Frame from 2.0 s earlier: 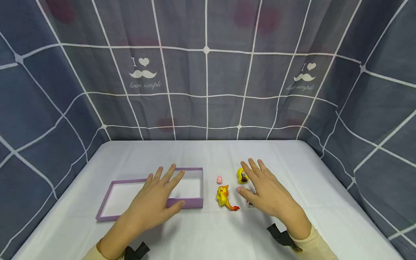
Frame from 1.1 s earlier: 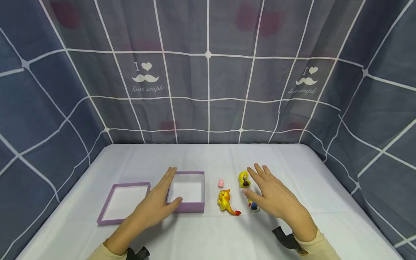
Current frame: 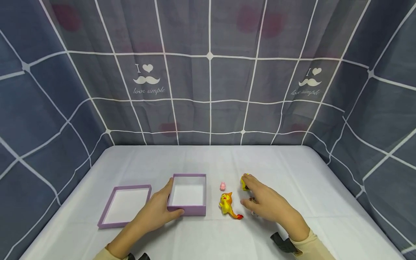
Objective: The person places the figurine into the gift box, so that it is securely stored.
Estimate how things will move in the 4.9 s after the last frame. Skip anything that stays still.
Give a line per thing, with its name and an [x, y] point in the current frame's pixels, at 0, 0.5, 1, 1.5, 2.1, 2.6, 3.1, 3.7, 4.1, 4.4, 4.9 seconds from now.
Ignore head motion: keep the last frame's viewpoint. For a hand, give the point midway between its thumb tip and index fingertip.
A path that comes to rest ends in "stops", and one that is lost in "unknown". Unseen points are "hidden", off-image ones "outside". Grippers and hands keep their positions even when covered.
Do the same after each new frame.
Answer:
yellow-orange dragon figurine with red tail: [227, 204] [227, 204] [226, 204] [226, 205] [228, 204] [223, 192] [208, 185] [193, 182] [184, 187] [180, 191] [178, 196]
right hand: [242, 190] [229, 202] [226, 205] [227, 206] [229, 206] [225, 195] [210, 186] [193, 183] [184, 188] [180, 193] [179, 198]

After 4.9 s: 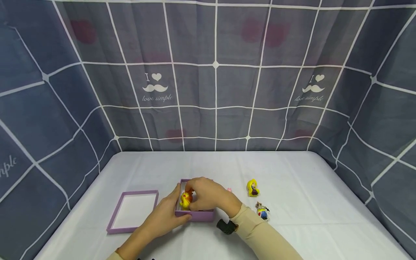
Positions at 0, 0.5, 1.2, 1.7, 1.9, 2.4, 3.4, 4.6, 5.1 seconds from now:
right hand: [186, 202] [185, 205] [184, 206] [190, 196] [196, 190] [217, 181] [244, 195] [259, 215] [258, 216]

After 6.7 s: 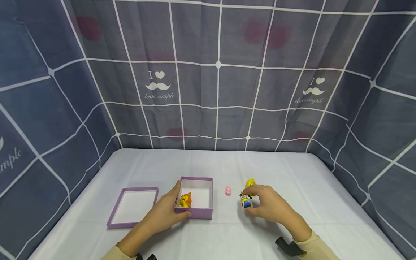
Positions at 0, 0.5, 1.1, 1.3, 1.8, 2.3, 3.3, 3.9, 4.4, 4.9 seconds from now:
blue and white figurine: [246, 201] [233, 195] [215, 189] [211, 189] [201, 192] [198, 197] [197, 201] stops
right hand: [243, 203] [229, 198] [211, 192] [206, 192] [197, 196] [194, 201] [194, 205] [196, 196] [213, 188] [231, 185]

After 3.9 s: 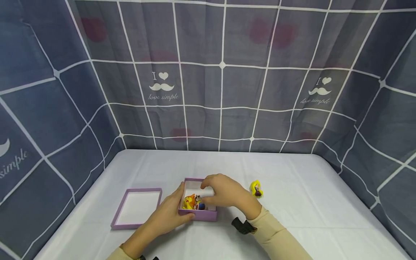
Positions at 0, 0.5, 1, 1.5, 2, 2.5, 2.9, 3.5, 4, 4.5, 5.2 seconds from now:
yellow-haired girl figurine: [257, 189] [257, 189] [257, 189] [257, 189] [256, 187] [257, 188] [256, 189] [247, 183] [234, 180] [221, 182] [208, 187]
right hand: [200, 198] [217, 190] [235, 187] [249, 186] [254, 189] [255, 189] [255, 191] [245, 186] [232, 183] [219, 185] [206, 190]

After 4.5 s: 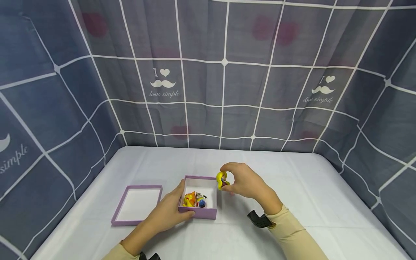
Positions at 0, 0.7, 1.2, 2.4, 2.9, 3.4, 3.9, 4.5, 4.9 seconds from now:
yellow-haired girl figurine: [222, 181] [209, 186] [209, 188] [208, 191] [208, 193] [207, 195] stops
right hand: [220, 183] [206, 188] [206, 192] [206, 195] [207, 199] [207, 199] [206, 189] [222, 178] [229, 186]

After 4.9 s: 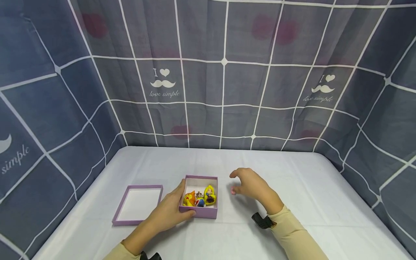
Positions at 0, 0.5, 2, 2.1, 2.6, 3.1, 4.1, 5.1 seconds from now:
tiny pink figurine: [233, 191] [233, 190] [235, 177] [233, 175] [225, 172] [207, 177] [193, 184] [193, 185]
right hand: [230, 186] [232, 191] [234, 179] [233, 178] [224, 175] [205, 180] [191, 189] [189, 190]

